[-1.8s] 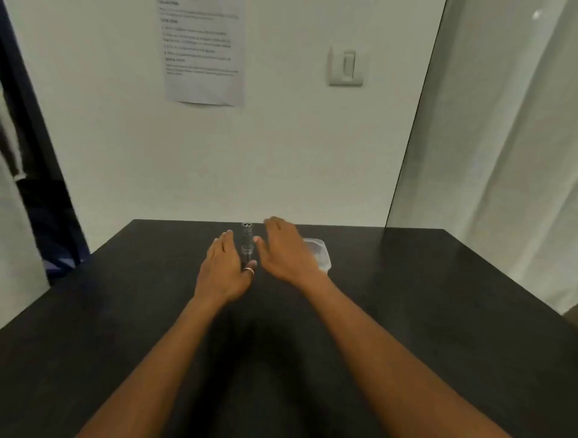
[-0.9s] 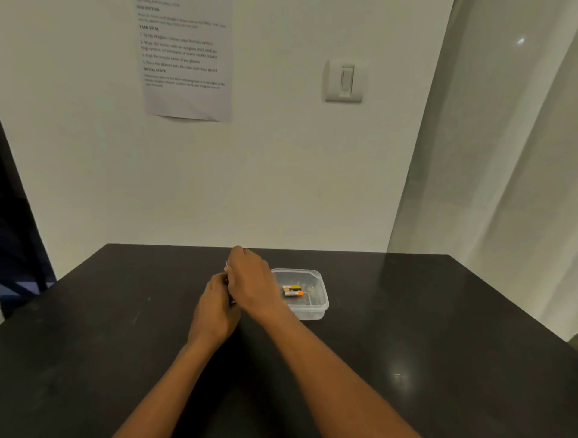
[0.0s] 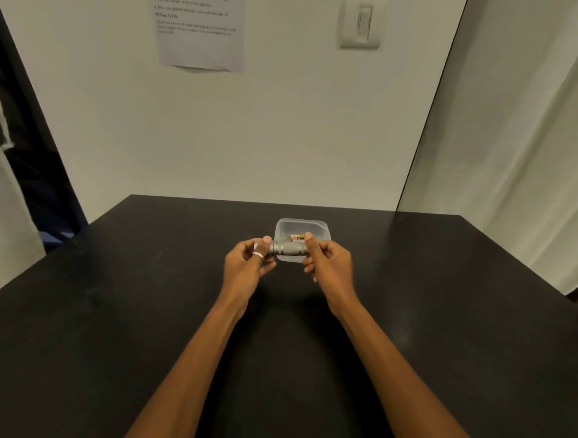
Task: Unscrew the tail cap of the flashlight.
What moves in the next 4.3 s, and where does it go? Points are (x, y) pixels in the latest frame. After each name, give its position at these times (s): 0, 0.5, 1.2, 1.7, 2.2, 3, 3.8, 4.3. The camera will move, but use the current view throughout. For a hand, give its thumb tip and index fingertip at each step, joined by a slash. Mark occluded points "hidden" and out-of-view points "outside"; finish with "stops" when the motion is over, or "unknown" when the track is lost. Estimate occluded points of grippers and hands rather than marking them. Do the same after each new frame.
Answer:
silver flashlight body: (282, 247) (292, 253) (289, 256) (291, 253) (290, 262) (279, 257) stops
left hand: (266, 239)/(267, 241) (276, 242)/(275, 248) (273, 241)/(275, 255) (275, 243)/(275, 248) (261, 243)/(266, 267) (252, 241)/(263, 259) (263, 237)/(267, 254) (264, 237)/(269, 253)
right hand: (309, 234)/(305, 247) (317, 240)/(312, 254) (314, 246)/(309, 256) (321, 235)/(307, 263) (315, 249)/(306, 271) (305, 241)/(311, 271) (308, 257)/(303, 254) (310, 247)/(305, 257)

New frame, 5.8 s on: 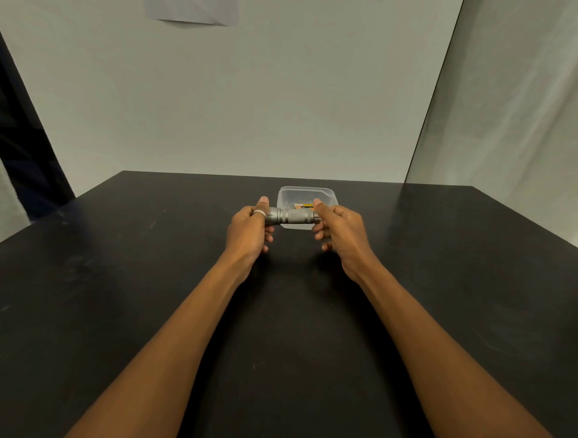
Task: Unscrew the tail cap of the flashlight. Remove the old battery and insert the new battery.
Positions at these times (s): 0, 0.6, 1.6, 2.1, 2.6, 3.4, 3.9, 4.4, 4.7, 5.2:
silver flashlight tail cap: (317, 216) hidden (316, 216) (317, 216) (317, 216) (317, 215) (342, 229) (338, 240) (336, 246) (336, 248)
right hand: (316, 203)/(313, 218) (314, 211)/(311, 219) (317, 210)/(313, 213) (318, 203)/(312, 218) (316, 207)/(312, 219) (317, 219)/(315, 208) (340, 231)/(336, 224) (338, 247)/(333, 225) (334, 251)/(334, 230) (313, 206)/(309, 207)

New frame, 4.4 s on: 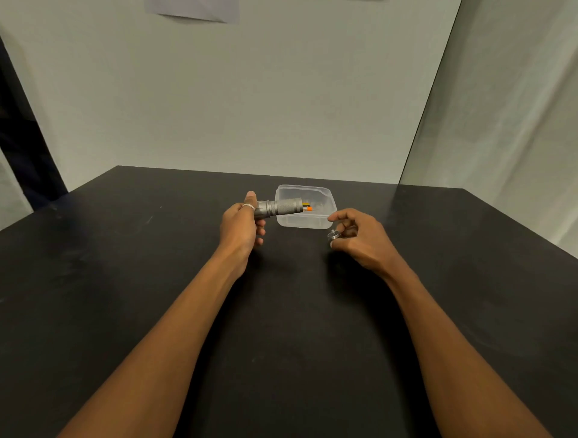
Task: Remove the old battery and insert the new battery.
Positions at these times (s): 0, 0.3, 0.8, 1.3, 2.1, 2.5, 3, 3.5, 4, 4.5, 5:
silver flashlight body: (275, 208) (276, 208) (279, 206) (286, 196) (294, 214) (282, 210) (262, 214) stops
black battery holder: hidden hidden hidden hidden (326, 197) (345, 187) (345, 194) (321, 215) (314, 213) (308, 215) (308, 218)
silver and orange battery: hidden hidden hidden hidden hidden (343, 186) (344, 194) (330, 203) (315, 212) (311, 217) (309, 219)
left hand: (250, 193)/(261, 208) (249, 192)/(261, 208) (252, 188)/(264, 204) (277, 184)/(277, 182) (295, 224)/(290, 204) (288, 221)/(276, 210) (287, 223)/(248, 200) (315, 203)/(325, 203) (312, 220)/(321, 215) (308, 216)/(314, 213) (308, 216)/(312, 216)
right hand: (333, 245)/(330, 223) (329, 248)/(330, 228) (311, 204)/(306, 205) (308, 213)/(302, 211) (320, 198)/(320, 195) (355, 179)/(354, 177) (354, 184)/(352, 184) (323, 195)/(326, 198) (314, 219)/(322, 199) (305, 230)/(316, 205) (309, 227)/(316, 209)

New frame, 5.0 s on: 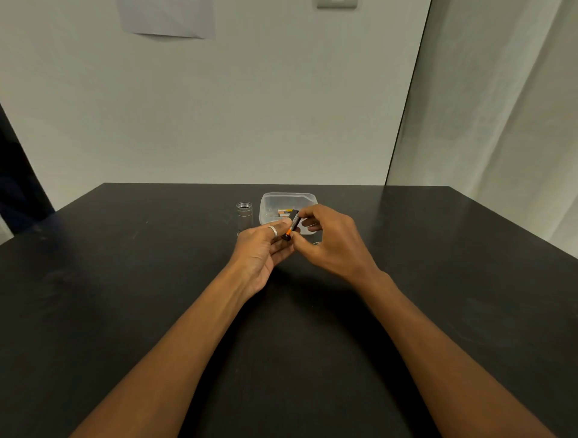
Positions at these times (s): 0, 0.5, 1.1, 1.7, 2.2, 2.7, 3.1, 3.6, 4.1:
silver and orange battery: (293, 226) (296, 226) (290, 228) (335, 213) (331, 251) hidden hidden hidden hidden
right hand: (292, 233)/(298, 215) (294, 236)/(300, 214) (289, 236)/(290, 217) (343, 200)/(337, 212) (325, 237)/(337, 254) (303, 228)/(309, 216) (290, 234)/(297, 209) (298, 232)/(300, 211) (290, 239)/(301, 215)

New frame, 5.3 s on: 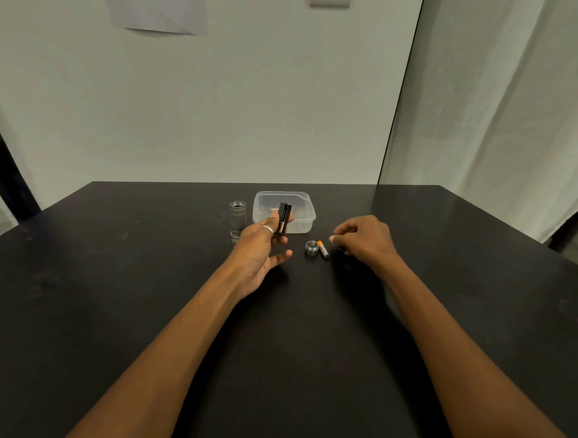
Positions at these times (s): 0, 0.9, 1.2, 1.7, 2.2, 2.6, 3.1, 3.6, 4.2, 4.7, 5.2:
black battery holder: (284, 219) (283, 222) (283, 225) (286, 224) (289, 224) (289, 227) (284, 230) (281, 232) (286, 228) stops
black and copper battery: hidden hidden (286, 226) (288, 225) (290, 224) (291, 225) (287, 227) (283, 228) (312, 238) (332, 246) (330, 247)
left hand: (276, 212)/(294, 215) (276, 215)/(292, 220) (276, 218)/(292, 220) (281, 217)/(295, 221) (286, 218)/(297, 226) (285, 220)/(297, 226) (282, 219)/(294, 224) (282, 218)/(292, 225) (282, 220)/(293, 229) (278, 220)/(290, 225) (275, 220)/(288, 227)
right hand: (333, 238)/(335, 238) (313, 221)/(314, 221) (280, 241)/(293, 207) (284, 236)/(294, 209) (289, 231)/(300, 202) (287, 236)/(295, 208) (287, 238)/(290, 216) (290, 233)/(284, 219) (319, 202)/(319, 200) (333, 235)/(346, 254) (334, 228)/(346, 250)

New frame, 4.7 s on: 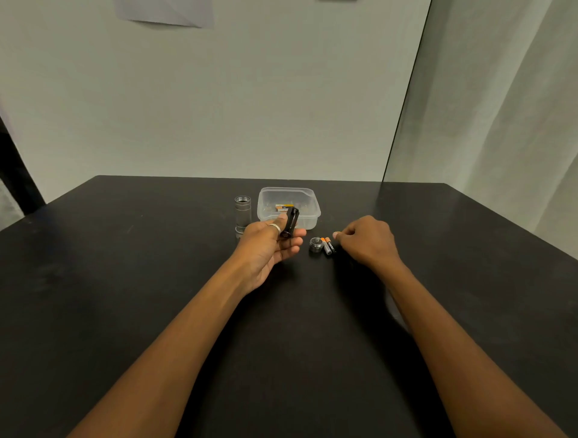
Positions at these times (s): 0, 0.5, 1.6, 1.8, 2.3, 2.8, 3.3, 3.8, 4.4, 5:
silver and orange battery: (284, 210) (284, 210) (284, 210) (283, 209) (290, 182) (287, 202) (285, 221) (291, 215) (287, 216) hidden
right hand: (338, 232)/(350, 251) (339, 225)/(351, 247) (296, 207)/(291, 208) (293, 209)/(291, 210) (295, 186)/(294, 174) (294, 206)/(293, 194) (290, 228)/(281, 214) (291, 229)/(298, 204) (287, 235)/(291, 202) (297, 191)/(297, 184)

